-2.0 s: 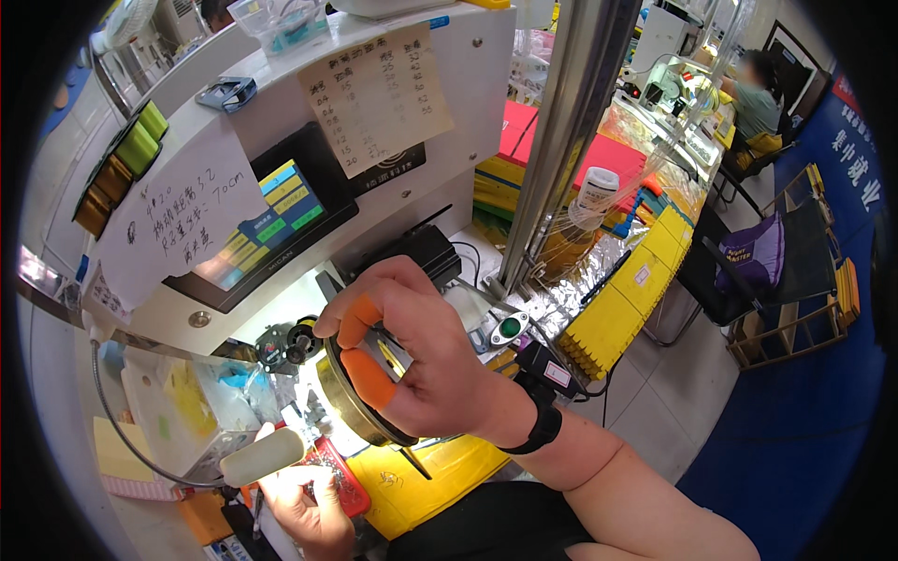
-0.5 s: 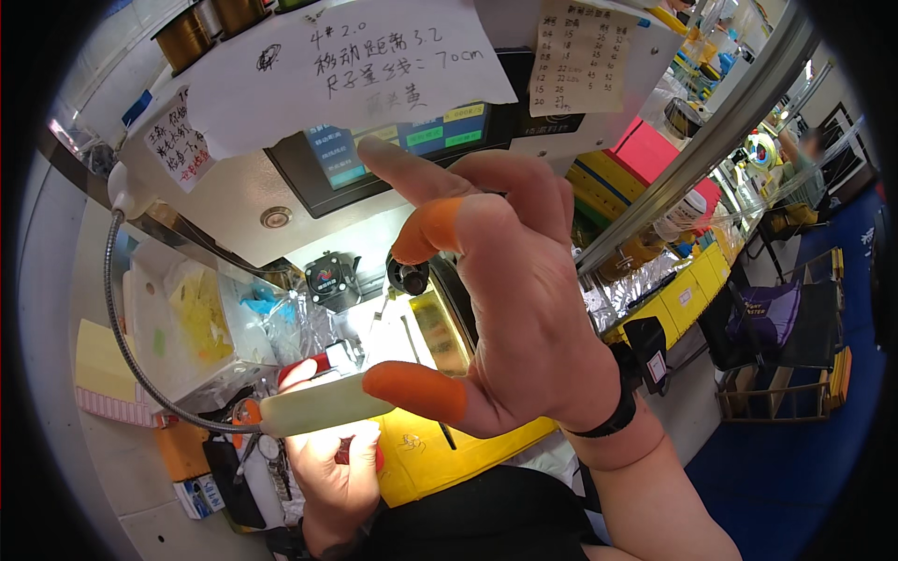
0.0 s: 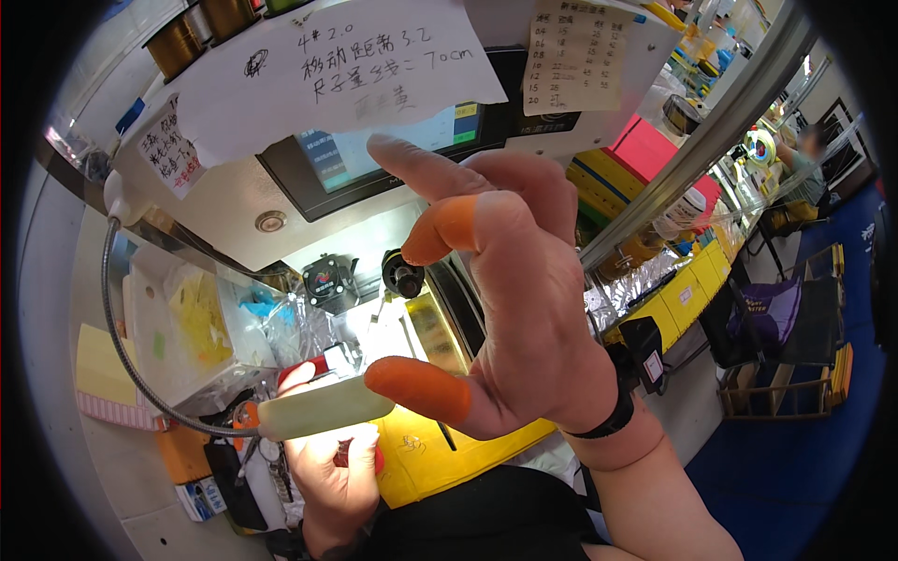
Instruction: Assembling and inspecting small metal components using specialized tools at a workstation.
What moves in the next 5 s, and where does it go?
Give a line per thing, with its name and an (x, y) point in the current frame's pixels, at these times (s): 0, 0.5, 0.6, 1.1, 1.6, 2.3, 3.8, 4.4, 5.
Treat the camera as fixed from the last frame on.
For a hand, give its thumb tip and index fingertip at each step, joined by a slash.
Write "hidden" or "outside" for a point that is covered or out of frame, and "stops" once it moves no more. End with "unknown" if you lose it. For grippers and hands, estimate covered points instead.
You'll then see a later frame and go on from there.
left hand: (365, 440)/(365, 419) (366, 442)/(363, 420) (368, 442)/(365, 419) (364, 432)/(362, 410) (369, 432)/(364, 410) (366, 436)/(361, 414) (352, 419)/(341, 412) (368, 441)/(368, 444) (360, 427)/(360, 415)
right hand: (370, 372)/(429, 246) (359, 371)/(422, 243) (362, 373)/(422, 242) (409, 355)/(503, 237) (407, 359)/(500, 220) (392, 361)/(487, 191) (392, 362)/(419, 256) (386, 355)/(401, 235) (384, 352)/(421, 304)

